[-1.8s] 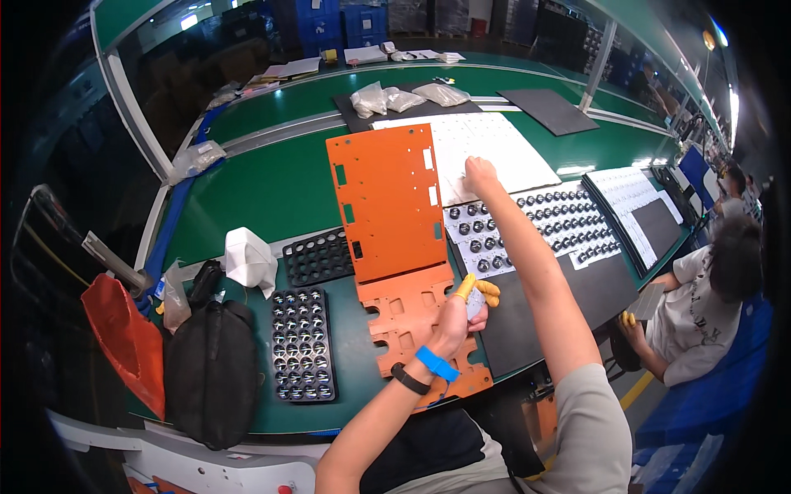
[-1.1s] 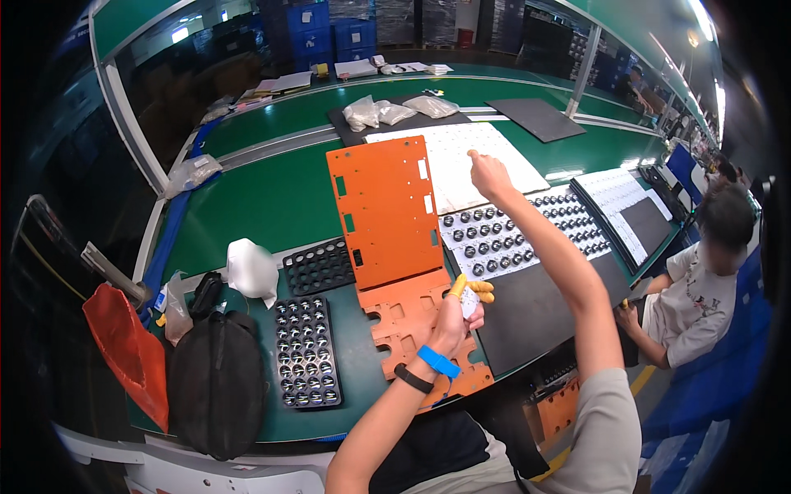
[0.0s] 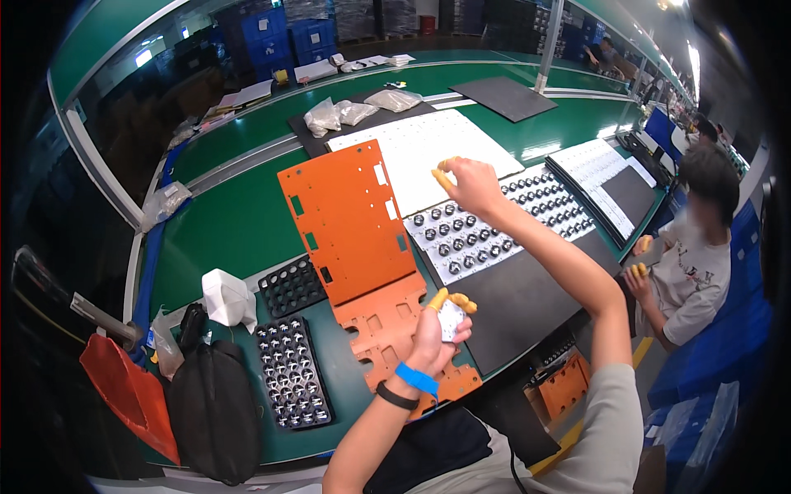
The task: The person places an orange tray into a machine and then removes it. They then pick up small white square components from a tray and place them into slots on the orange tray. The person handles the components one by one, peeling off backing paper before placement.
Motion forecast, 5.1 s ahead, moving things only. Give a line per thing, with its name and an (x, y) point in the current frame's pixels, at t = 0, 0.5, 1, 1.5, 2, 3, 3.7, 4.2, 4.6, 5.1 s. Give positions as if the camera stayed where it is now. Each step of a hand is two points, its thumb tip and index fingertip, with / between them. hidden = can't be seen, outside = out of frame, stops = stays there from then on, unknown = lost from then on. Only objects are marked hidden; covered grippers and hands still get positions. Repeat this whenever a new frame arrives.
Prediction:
stack of white square boards: (450, 320) (450, 336) (452, 339) (450, 337) (447, 324) (355, 447) (367, 444) (363, 450) (369, 448) (352, 448)
empty black plastic tray: (293, 372) (293, 372) (293, 372) (293, 372) (293, 372) (296, 369) (282, 352) (289, 263) (302, 276) (292, 288)
left hand: (443, 289)/(462, 299) (442, 311)/(467, 318) (445, 315)/(470, 320) (443, 314)/(466, 318) (434, 298)/(456, 297) (339, 444)/(339, 419) (356, 446)/(353, 419) (341, 448)/(355, 420) (353, 444)/(361, 418) (344, 446)/(341, 422)
right hand: (435, 181)/(442, 172) (423, 164)/(434, 157) (432, 148)/(438, 149) (437, 150)/(436, 141) (435, 160)/(426, 143) (315, 360)/(269, 363) (313, 339)/(243, 338) (308, 285)/(285, 241) (311, 278)/(295, 255) (330, 401)/(339, 389)

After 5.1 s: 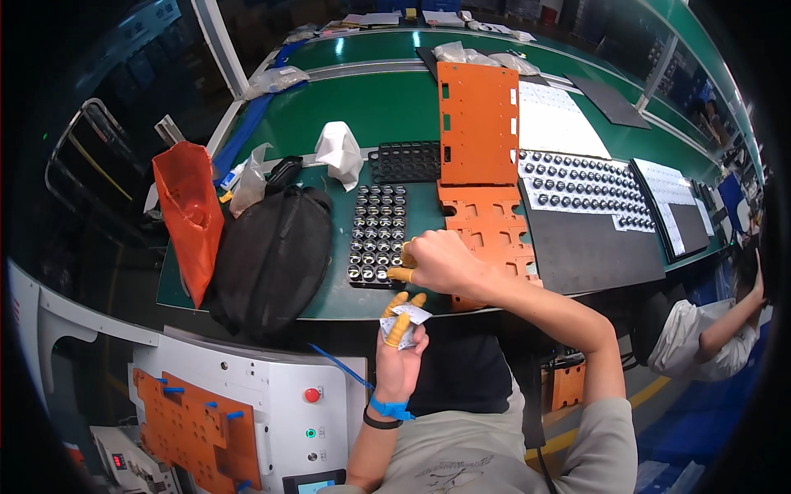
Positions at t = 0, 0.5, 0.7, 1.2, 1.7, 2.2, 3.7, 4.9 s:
stack of white square boards: (403, 326) (394, 325) (407, 322) (436, 327) (448, 322) (493, 309) (465, 265) (402, 315)
white square board: hidden hidden (425, 308) (460, 309) (469, 304) (508, 294) (507, 211) (511, 209)
black round knob component: hidden hidden (431, 271) (461, 302) (469, 306) (508, 287) hidden hidden
left hand: (399, 319)/(403, 297) (391, 317)/(393, 296) (413, 318)/(406, 288) (465, 328)/(440, 280) (481, 322)/(459, 274) (486, 310)/(511, 263) (479, 257)/(484, 248) (402, 313)/(407, 287)
right hand: (402, 271)/(414, 265) (401, 271)/(417, 262) (441, 279)/(444, 268) (472, 316)/(462, 291) (478, 314)/(473, 288) (514, 294)/(506, 295) (505, 211)/(522, 226) (406, 255)/(419, 246)

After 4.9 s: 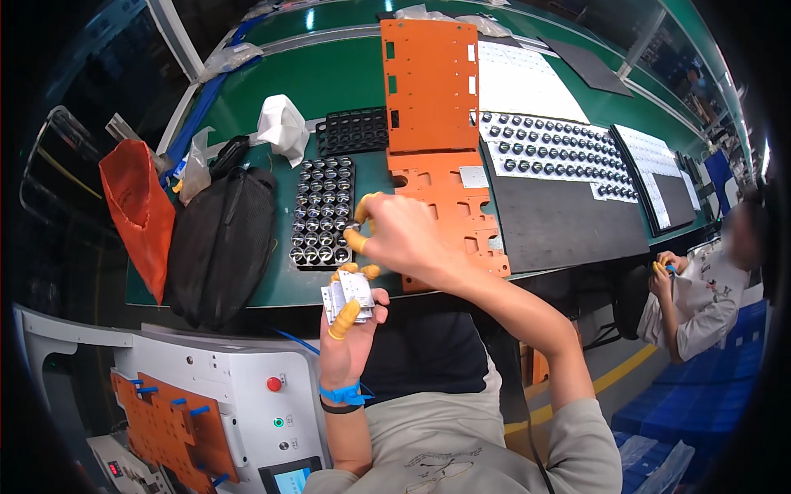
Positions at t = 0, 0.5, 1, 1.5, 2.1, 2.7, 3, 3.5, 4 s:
stack of white square boards: (347, 301) (378, 292) (398, 299) (416, 295) (463, 263) (424, 241) (425, 246) (363, 292) (338, 308)
white square board: (355, 290) (398, 285) (420, 292) (440, 279) (472, 236) (491, 207) (474, 211) (477, 209) (481, 208)
white square board: hidden hidden hidden hidden hidden hidden hidden (366, 290) (340, 305)
black round knob component: (352, 230) (414, 282) (428, 291) (445, 284) (480, 249) hidden hidden hidden hidden
left hand: (344, 300)/(353, 269) (380, 292)/(394, 261) (430, 304)/(422, 270) (467, 301)/(442, 258) (483, 264)/(488, 228) (453, 234)/(443, 209) (450, 233)/(443, 212) (373, 311)/(364, 265) (322, 310)/(330, 279)
right hand: (352, 233)/(367, 222) (426, 293)/(415, 269) (438, 302)/(429, 272) (459, 294)/(464, 272) (484, 260)/(489, 260) (499, 208)/(501, 218) (478, 208)/(496, 230) (446, 217)/(465, 215) (348, 230)/(351, 223)

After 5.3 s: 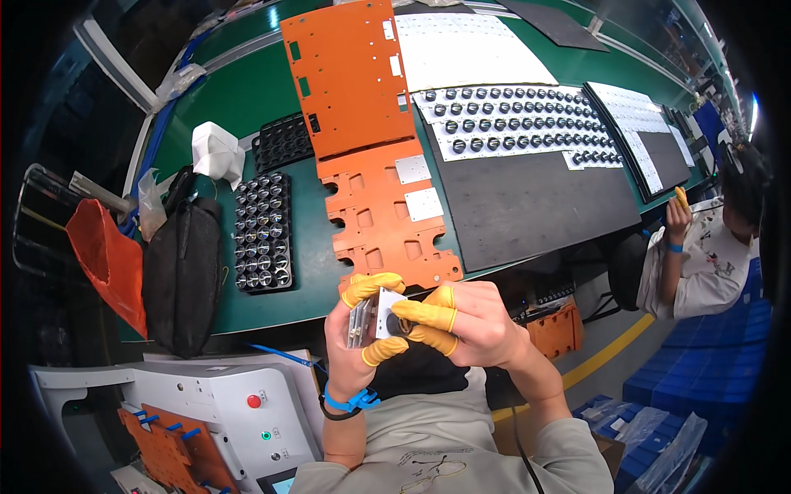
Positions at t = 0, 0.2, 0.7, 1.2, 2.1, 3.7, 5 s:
stack of white square boards: (360, 322) (368, 319) (395, 298) (362, 286) (290, 320) (332, 321) hidden
white square board: (391, 314) (396, 312) (419, 273) (440, 242) (434, 242) stops
white square board: hidden hidden hidden hidden (287, 319) (351, 316) (422, 329)
black round knob component: (400, 322) (406, 324) (431, 275) hidden hidden hidden hidden
black round knob component: hidden hidden hidden hidden hidden (371, 316) (409, 317)
left hand: (407, 349)/(386, 280) (406, 339)/(398, 280) (432, 287)/(408, 251) (378, 263)/(380, 243) (304, 332)/(292, 289) (364, 349)/(351, 277) (350, 296)/(413, 284)
right hand: (414, 336)/(401, 310) (419, 337)/(406, 310) (436, 290)/(443, 264) (451, 240)/(460, 252) (405, 215)/(426, 209) (385, 327)/(370, 300) (435, 323)/(428, 299)

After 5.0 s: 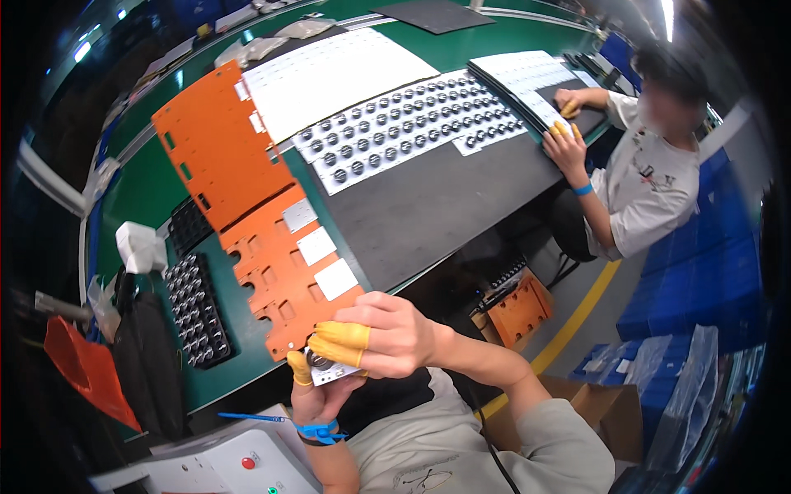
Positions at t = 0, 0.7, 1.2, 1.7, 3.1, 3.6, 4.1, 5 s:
stack of white square boards: hidden hidden hidden hidden (223, 303) (231, 381) (236, 387) (289, 344)
white square board: (332, 367) (339, 331) (253, 287) (239, 253) stops
white square board: hidden hidden hidden hidden hidden (237, 375) (241, 381) (314, 330)
left hand: (272, 351)/(328, 324) (334, 333)/(318, 321) (241, 293)/(236, 293) (226, 257)/(219, 261) (237, 289)/(221, 288) (225, 392)/(223, 354) (225, 395)/(235, 358) (284, 345)/(310, 302)
right hand: (349, 356)/(329, 339) (344, 338)/(351, 315) (318, 327)/(302, 298) (339, 332)/(321, 305) (332, 340)/(315, 324) (215, 299)/(213, 287) (209, 289)/(209, 277) (343, 330)/(319, 307)

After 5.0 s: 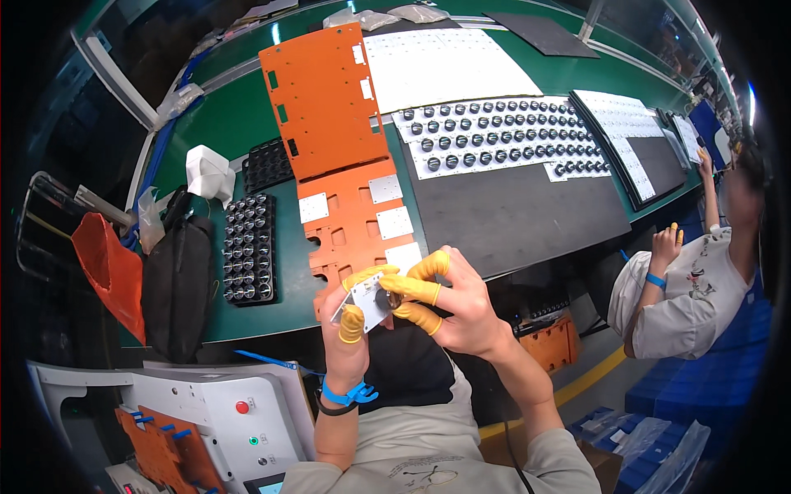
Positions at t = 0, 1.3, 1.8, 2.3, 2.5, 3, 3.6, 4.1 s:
stack of white square boards: (345, 308) (371, 284) (367, 292) hidden hidden hidden (266, 327) (284, 349)
white square board: (370, 301) (399, 281) (409, 283) (331, 252) (306, 245) (318, 243) (328, 232) (328, 232)
black round knob component: (388, 299) (412, 274) (409, 271) hidden hidden hidden hidden hidden
left hand: (343, 307)/(377, 274) (392, 280)/(399, 258) (406, 286)/(394, 260) (326, 250)/(315, 255) (298, 243)/(285, 251) (311, 243)/(301, 251) (263, 333)/(272, 302) (269, 357)/(277, 314)
right hand: (401, 309)/(390, 281) (419, 301)/(418, 256) (403, 288)/(409, 251) (415, 283)/(414, 247) (425, 285)/(422, 254) (410, 282)/(402, 259) (269, 229)/(271, 221) (260, 217)/(266, 207)

